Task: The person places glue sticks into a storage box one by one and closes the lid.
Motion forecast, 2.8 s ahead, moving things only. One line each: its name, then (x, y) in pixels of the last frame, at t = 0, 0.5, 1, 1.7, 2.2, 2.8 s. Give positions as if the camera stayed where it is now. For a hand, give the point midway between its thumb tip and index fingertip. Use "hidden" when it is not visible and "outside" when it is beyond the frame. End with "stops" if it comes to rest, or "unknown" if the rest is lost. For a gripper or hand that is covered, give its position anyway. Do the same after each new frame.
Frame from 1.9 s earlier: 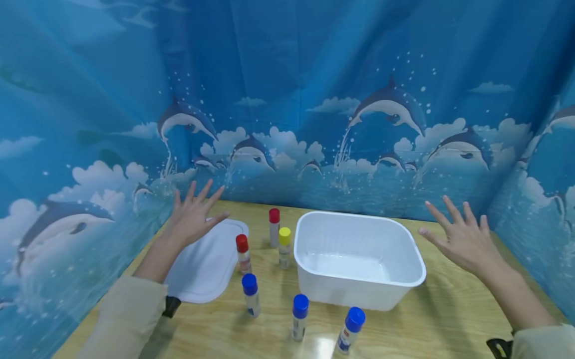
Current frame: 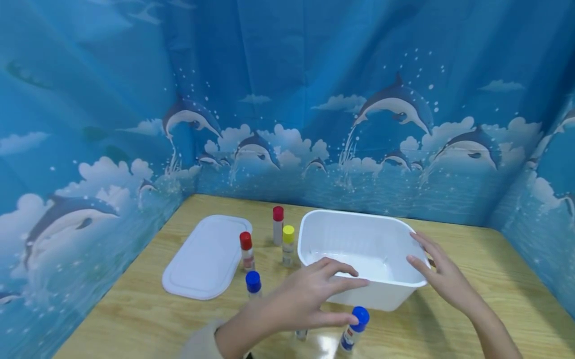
left hand: (363, 301) (366, 312) (363, 312) (364, 318) (363, 321) (368, 314)

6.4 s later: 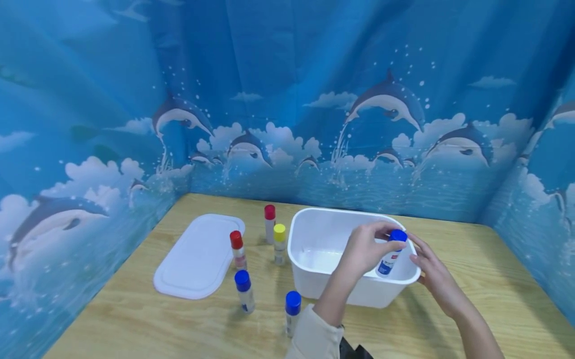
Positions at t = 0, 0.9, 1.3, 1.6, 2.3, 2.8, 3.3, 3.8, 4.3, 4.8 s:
blue-capped glue stick: (391, 253) (386, 270) stops
left hand: (405, 238) (397, 258) (396, 264) (399, 265) (402, 249) (394, 238) (316, 264) (297, 292) (300, 299) (304, 297)

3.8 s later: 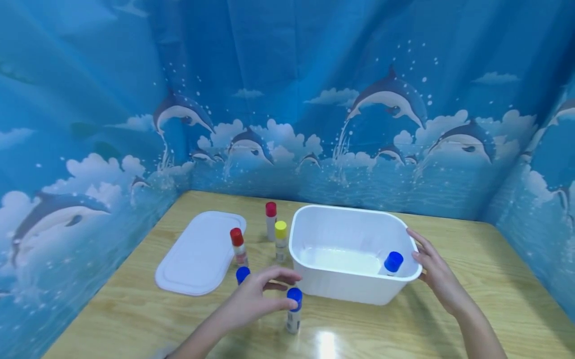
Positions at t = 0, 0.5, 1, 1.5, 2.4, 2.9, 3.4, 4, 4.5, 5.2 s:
blue-capped glue stick: (294, 311) (294, 311) (299, 313) (312, 303) (342, 279) (358, 250) (370, 221) (369, 234) (366, 245) (367, 257)
left hand: (298, 289) (301, 296) (305, 294) (319, 282) (351, 251) (367, 220) (382, 189) (381, 208) (379, 226) (380, 244)

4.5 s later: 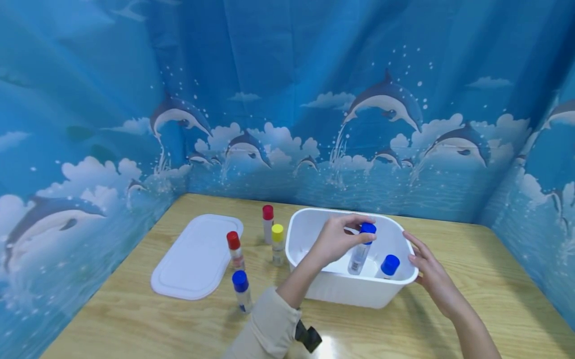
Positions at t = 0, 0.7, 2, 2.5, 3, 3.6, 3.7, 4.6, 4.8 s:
blue-capped glue stick: (362, 248) (363, 260) (364, 271) stops
left hand: (375, 229) (376, 246) (375, 263) (376, 266) (379, 260) (365, 234) (356, 233) (247, 261) (244, 270)

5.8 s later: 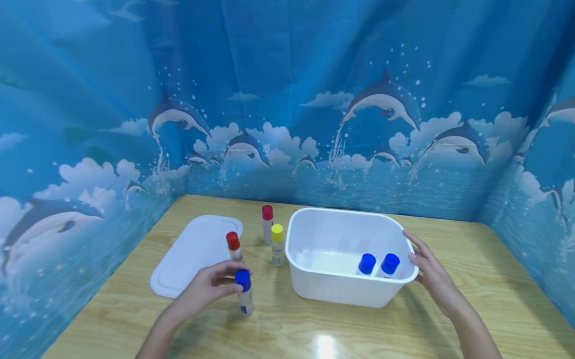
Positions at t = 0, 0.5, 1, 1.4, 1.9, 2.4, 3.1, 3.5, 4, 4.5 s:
blue-capped glue stick: (244, 292) (253, 285) (265, 268) (279, 255) (294, 232) (318, 230) (339, 247) (345, 255) (345, 263) (344, 267)
left hand: (245, 276) (254, 264) (266, 247) (280, 230) (296, 207) (323, 206) (347, 228) (353, 241) (353, 253) (352, 259)

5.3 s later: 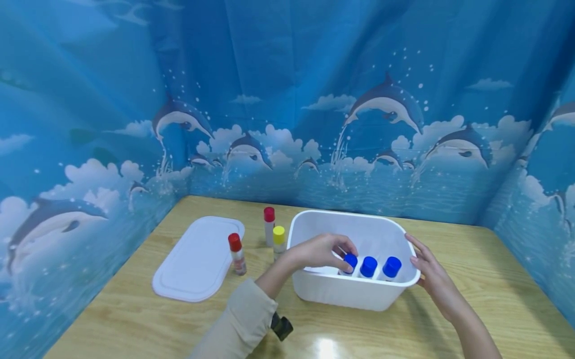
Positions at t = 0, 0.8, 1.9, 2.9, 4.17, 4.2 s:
left hand: (355, 264) (356, 265) (352, 244) (278, 224) stops

